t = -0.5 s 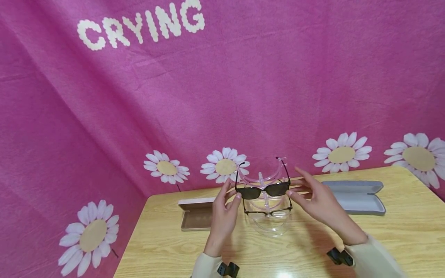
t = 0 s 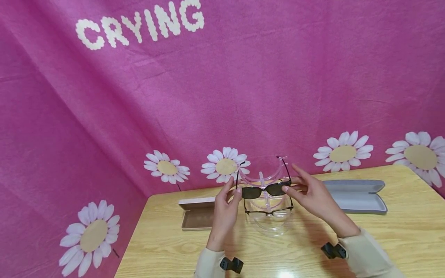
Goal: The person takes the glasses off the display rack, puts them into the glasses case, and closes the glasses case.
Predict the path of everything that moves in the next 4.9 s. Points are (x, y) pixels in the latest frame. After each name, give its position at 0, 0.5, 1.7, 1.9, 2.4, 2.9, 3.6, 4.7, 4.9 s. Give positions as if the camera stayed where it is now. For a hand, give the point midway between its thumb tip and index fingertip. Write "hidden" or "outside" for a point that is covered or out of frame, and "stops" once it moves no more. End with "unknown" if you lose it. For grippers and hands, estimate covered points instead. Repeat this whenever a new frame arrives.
black sunglasses: (264, 189) (264, 189) (264, 191) (265, 194) (268, 198) (267, 203) (267, 212) (274, 228) (275, 229)
left hand: (239, 180) (240, 181) (239, 182) (240, 184) (244, 189) (243, 194) (242, 202) (244, 214) (244, 216)
right hand: (286, 174) (286, 174) (285, 174) (284, 176) (288, 180) (289, 184) (288, 191) (299, 206) (301, 206)

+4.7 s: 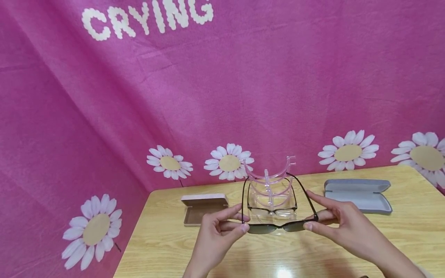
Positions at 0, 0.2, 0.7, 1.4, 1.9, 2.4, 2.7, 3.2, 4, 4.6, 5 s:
black sunglasses: (280, 225) (281, 227) (279, 211) (272, 193) (272, 193) (271, 194) (272, 194) (272, 195) (272, 196) (274, 198) (276, 198)
left hand: (249, 211) (249, 213) (246, 200) (241, 182) (241, 183) (241, 183) (241, 184) (241, 184) (242, 185) stops
right hand: (305, 204) (307, 204) (307, 192) (303, 177) (301, 176) (299, 177) (299, 178) (299, 179) (297, 186) (302, 190) (303, 190)

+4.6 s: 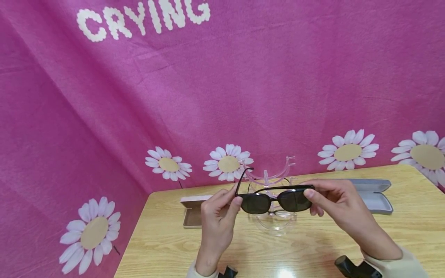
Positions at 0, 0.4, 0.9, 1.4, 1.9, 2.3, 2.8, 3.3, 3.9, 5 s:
black sunglasses: (274, 199) (275, 200) (274, 202) (273, 203) (272, 200) (270, 199) (267, 200) (264, 203) (258, 204) (231, 210)
left hand: (242, 187) (244, 188) (244, 189) (245, 191) (244, 193) (242, 193) (240, 194) (236, 196) (231, 196) (207, 203)
right hand: (302, 191) (303, 191) (303, 192) (301, 192) (301, 190) (298, 188) (295, 188) (291, 189) (285, 193) (261, 200)

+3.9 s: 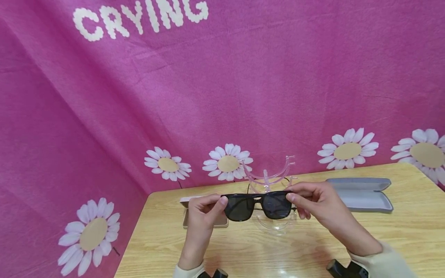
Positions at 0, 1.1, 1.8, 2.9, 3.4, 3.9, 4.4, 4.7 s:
black sunglasses: (258, 204) (231, 210) (216, 211) (203, 213) stops
left hand: (231, 196) (206, 203) (197, 204) (186, 206) (188, 207) stops
right hand: (285, 193) (260, 200) (243, 201) (227, 204) (225, 205) stops

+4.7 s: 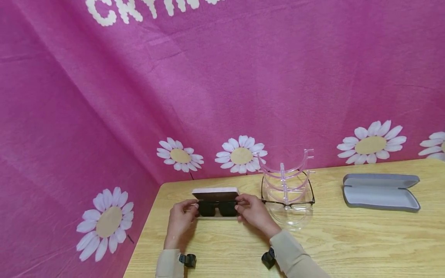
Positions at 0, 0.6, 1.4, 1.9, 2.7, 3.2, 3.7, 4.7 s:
left hand: (201, 200) (203, 200) (205, 204) (205, 205) (204, 203) (206, 200) (213, 197) (231, 198)
right hand: (238, 201) (238, 201) (238, 203) (238, 203) (237, 202) (235, 206) (241, 212) (287, 204)

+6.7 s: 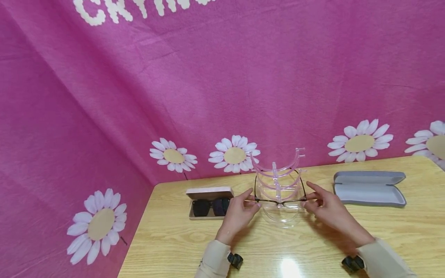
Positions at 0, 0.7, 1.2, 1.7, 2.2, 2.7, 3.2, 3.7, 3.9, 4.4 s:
thin-framed clear eyeglasses: (280, 203) (280, 203) (281, 204) (281, 208) (283, 211) (283, 214) (284, 224) (286, 232) stops
left hand: (258, 193) (259, 192) (259, 192) (261, 194) (261, 195) (261, 198) (259, 207) (259, 213) stops
right hand: (304, 190) (301, 192) (301, 192) (301, 194) (301, 194) (301, 196) (303, 205) (306, 211) (306, 212) (308, 215)

